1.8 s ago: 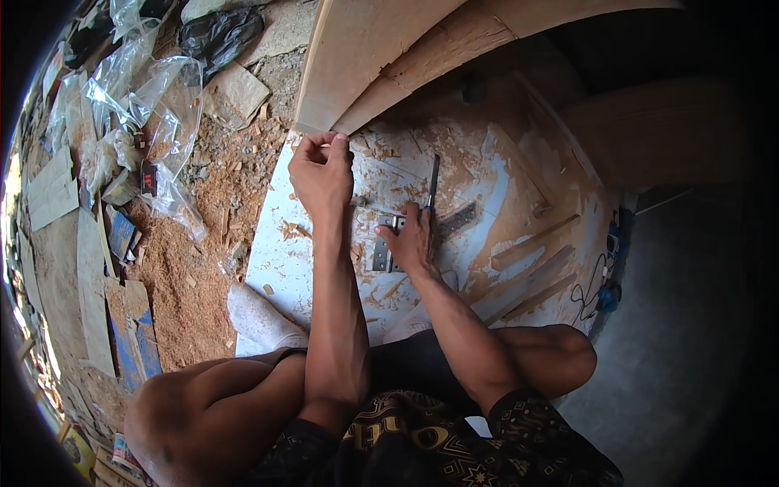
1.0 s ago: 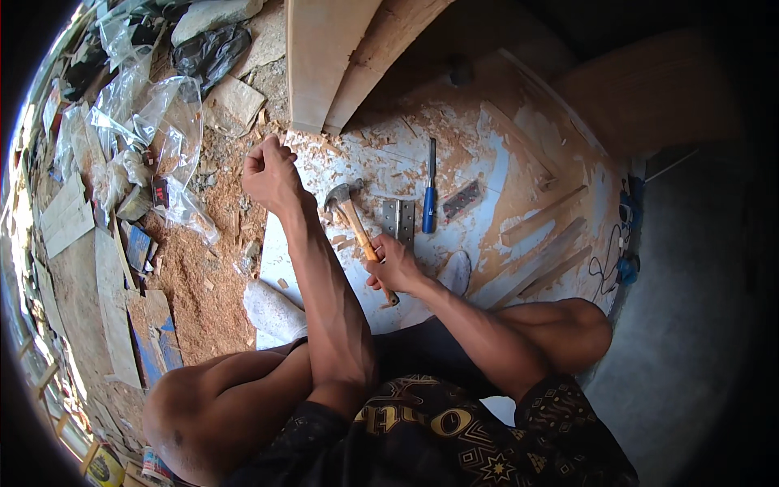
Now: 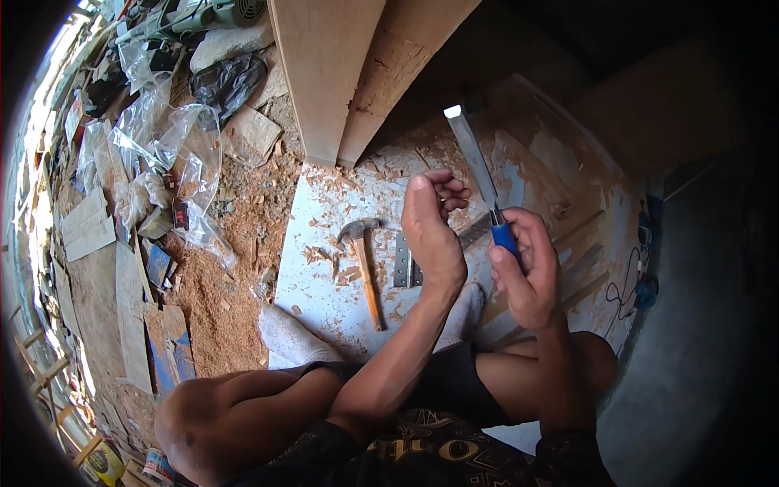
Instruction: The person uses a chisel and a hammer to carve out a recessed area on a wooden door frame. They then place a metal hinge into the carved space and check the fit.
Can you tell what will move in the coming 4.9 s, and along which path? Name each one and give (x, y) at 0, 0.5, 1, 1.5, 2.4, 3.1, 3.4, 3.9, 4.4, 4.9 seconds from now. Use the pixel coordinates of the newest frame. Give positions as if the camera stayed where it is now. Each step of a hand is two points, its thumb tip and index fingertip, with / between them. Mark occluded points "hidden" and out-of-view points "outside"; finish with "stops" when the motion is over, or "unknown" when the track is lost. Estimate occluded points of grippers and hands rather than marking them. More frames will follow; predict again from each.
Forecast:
blue-handled chisel: (489, 198) (477, 166) (482, 149) (463, 156) (451, 144) (485, 149) (482, 144) (486, 144) (493, 146) (475, 135)
left hand: (413, 177)/(445, 177) (441, 151)/(478, 149) (445, 130)/(480, 134) (426, 138)/(454, 138) (424, 138)/(451, 154) (444, 122)/(462, 116) (438, 117)/(467, 122) (444, 121)/(470, 124) (453, 126)/(492, 134) (450, 129)/(496, 132)
right hand: (490, 246)/(500, 213) (512, 221)/(503, 178) (523, 191)/(506, 155) (511, 195)/(489, 161) (504, 181)/(483, 156) (525, 192)/(506, 155) (523, 184)/(502, 148) (527, 184)/(504, 151) (538, 191)/(514, 146) (534, 194)/(505, 156)

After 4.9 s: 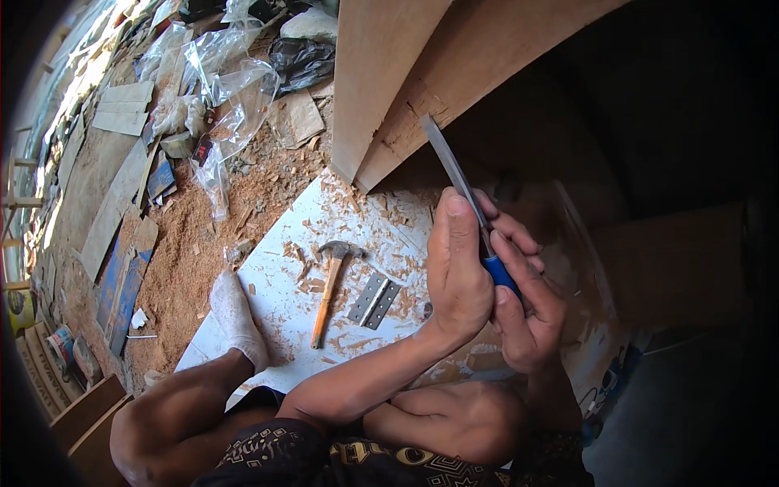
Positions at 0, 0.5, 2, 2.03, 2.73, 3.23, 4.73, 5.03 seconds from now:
blue-handled chisel: (477, 213) (468, 211) (469, 195) (464, 201) (463, 189) (472, 196) (459, 221) (468, 212)
left hand: (450, 195)/(494, 218) (447, 205)/(483, 227) (446, 193)/(484, 217) (443, 191)/(481, 216) (439, 178)/(476, 202) (442, 177)/(481, 203) (446, 225)/(483, 222) (457, 221)/(490, 224)
right hand: (503, 291)/(494, 244) (500, 284)/(488, 239) (504, 267)/(486, 227) (502, 270)/(485, 231) (501, 255)/(483, 215) (504, 255)/(485, 215) (486, 286)/(477, 246) (492, 276)/(486, 232)

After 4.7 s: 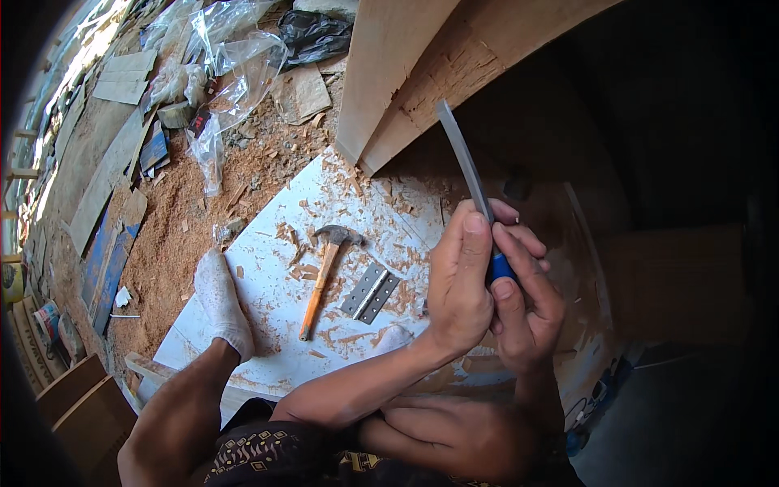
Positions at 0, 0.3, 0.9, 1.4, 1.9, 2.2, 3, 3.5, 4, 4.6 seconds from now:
blue-handled chisel: (482, 207) (493, 197) (504, 191) (510, 189) (506, 190) (507, 190) (503, 177) (506, 179) (496, 199) (492, 188)
left hand: (470, 209)/(508, 211) (483, 205)/(515, 213) (495, 196)/(532, 209) (501, 192)/(534, 201) (502, 198)/(537, 210) (501, 202)/(536, 212) (501, 186)/(538, 199) (494, 177)/(529, 190) (487, 206)/(524, 217) (484, 197)/(521, 211)
right hand: (506, 284)/(499, 238) (516, 273)/(511, 223) (540, 265)/(525, 215) (548, 258)/(531, 210) (546, 268)/(528, 221) (546, 269)/(529, 224) (550, 257)/(530, 212) (545, 253)/(525, 205) (531, 273)/(514, 228) (530, 266)/(513, 219)

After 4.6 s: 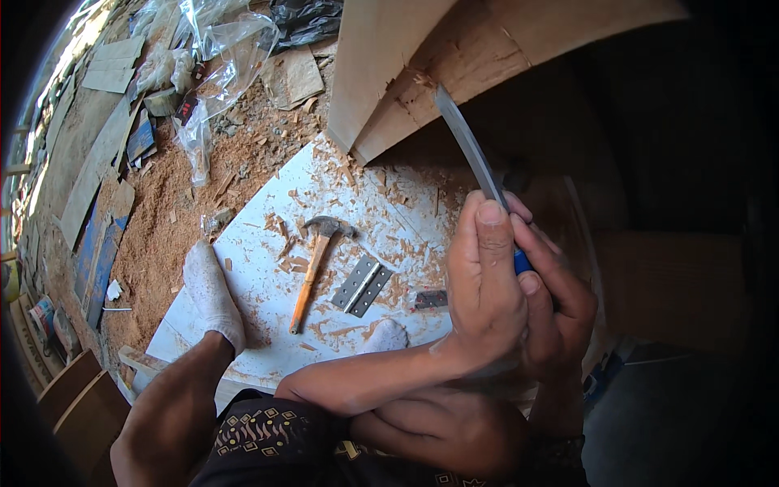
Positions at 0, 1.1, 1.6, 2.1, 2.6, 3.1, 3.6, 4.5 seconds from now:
blue-handled chisel: (495, 195) (491, 182) (479, 196) (467, 191) (477, 194) (493, 210) (473, 210) (477, 202)
left hand: (486, 207)/(525, 221) (479, 188)/(518, 201) (473, 202)/(508, 213) (457, 192)/(493, 198) (467, 194)/(500, 210) (377, 143)/(371, 130) (389, 141)/(377, 135) (465, 176)/(338, 57)
right hand: (531, 281)/(515, 229) (529, 261)/(511, 211) (513, 270)/(500, 222) (501, 255)/(487, 209) (505, 264)/(494, 215) (519, 260)/(510, 218) (492, 264)/(481, 226) (501, 259)/(488, 216)

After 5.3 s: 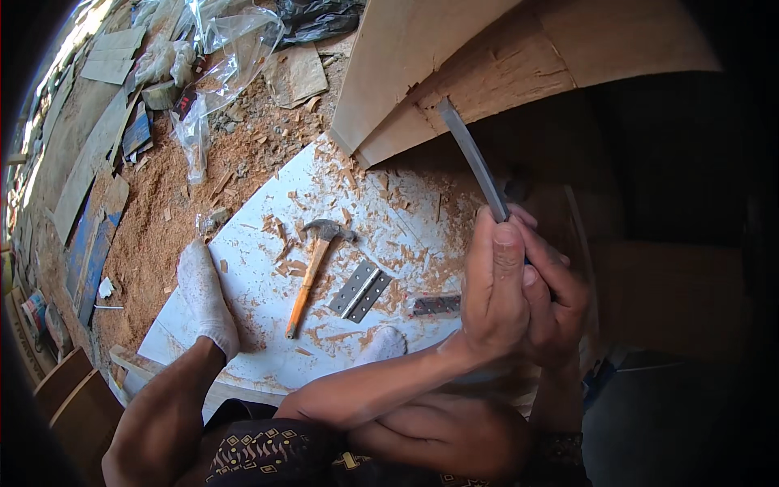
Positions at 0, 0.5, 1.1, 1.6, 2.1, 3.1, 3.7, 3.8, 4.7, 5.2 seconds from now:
blue-handled chisel: (498, 209) (493, 217) (487, 206) (481, 180) (488, 217) (483, 216) (481, 210) (475, 203) (430, 241) (447, 263)
left hand: (503, 224)/(532, 223) (500, 233)/(518, 229) (495, 218)/(512, 219) (480, 196)/(503, 195) (495, 231)/(516, 230) (487, 224)/(502, 224) (488, 217)/(503, 216) (486, 218)/(503, 218) (419, 249)/(462, 237) (400, 102)/(378, 95)
right hand: (526, 267)/(513, 219) (522, 276)/(509, 230) (516, 262)/(504, 218) (510, 244)/(499, 198) (515, 276)/(507, 230) (509, 265)/(498, 221) (507, 262)/(497, 220) (504, 260)/(495, 220) (479, 279)/(471, 237) (447, 297)/(451, 276)

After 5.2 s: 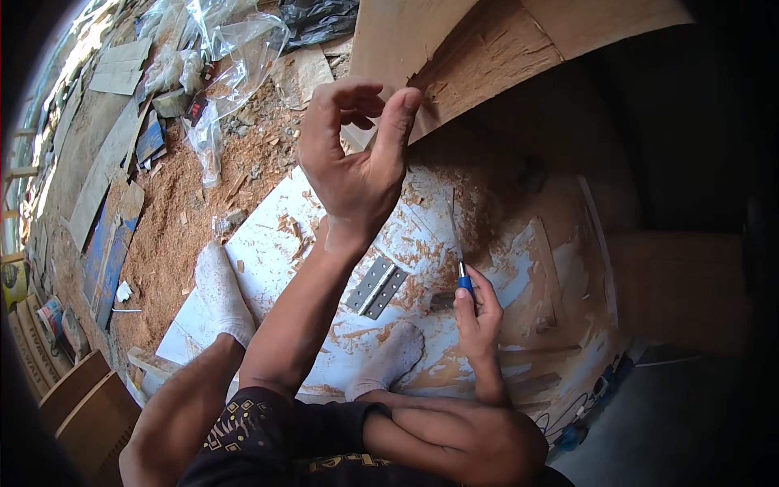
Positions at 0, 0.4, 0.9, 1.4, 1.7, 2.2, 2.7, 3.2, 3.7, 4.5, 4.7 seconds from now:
blue-handled chisel: (461, 258) (451, 283) (441, 282) (445, 280) (461, 280) (454, 293) (454, 247) (446, 249) (442, 249) (445, 255) (445, 255)
left hand: (402, 98)/(380, 92) (455, 151)/(416, 100) (458, 153)/(419, 98) (450, 159)/(420, 105) (457, 172)/(424, 99) (455, 160)/(424, 104) (432, 120)/(415, 108) (417, 92)/(409, 101) (338, 274)/(317, 260) (368, 300)/(361, 275) (379, 298)/(373, 276)
right hand: (462, 292)/(466, 271) (442, 284)/(454, 265) (431, 273)/(448, 252) (436, 272)/(450, 250) (451, 283)/(457, 269) (441, 287)/(450, 273) (443, 274)/(450, 262) (436, 271)/(446, 257) (434, 262)/(452, 246) (369, 289)/(392, 267) (380, 295)/(400, 274)

